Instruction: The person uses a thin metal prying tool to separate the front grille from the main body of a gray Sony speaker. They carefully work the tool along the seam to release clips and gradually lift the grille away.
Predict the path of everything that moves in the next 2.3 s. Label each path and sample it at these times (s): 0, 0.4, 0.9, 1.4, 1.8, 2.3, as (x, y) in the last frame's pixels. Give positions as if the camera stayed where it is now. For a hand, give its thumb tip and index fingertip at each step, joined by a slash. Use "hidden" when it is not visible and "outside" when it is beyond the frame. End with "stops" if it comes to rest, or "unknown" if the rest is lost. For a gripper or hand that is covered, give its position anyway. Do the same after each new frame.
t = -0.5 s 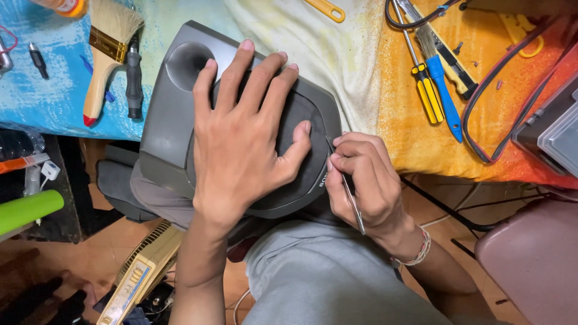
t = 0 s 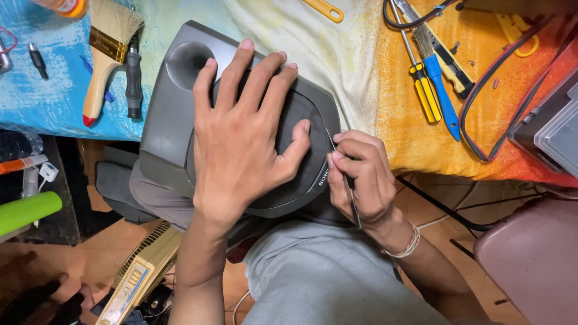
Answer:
thin metal prying tool: (346, 183) (344, 184) (349, 173) (346, 150) (355, 155) (348, 138)
right hand: (332, 160)/(338, 161) (329, 154)/(335, 159) (331, 144)/(339, 150) (327, 123)/(332, 130) (334, 133)/(343, 140) (325, 117)/(335, 125)

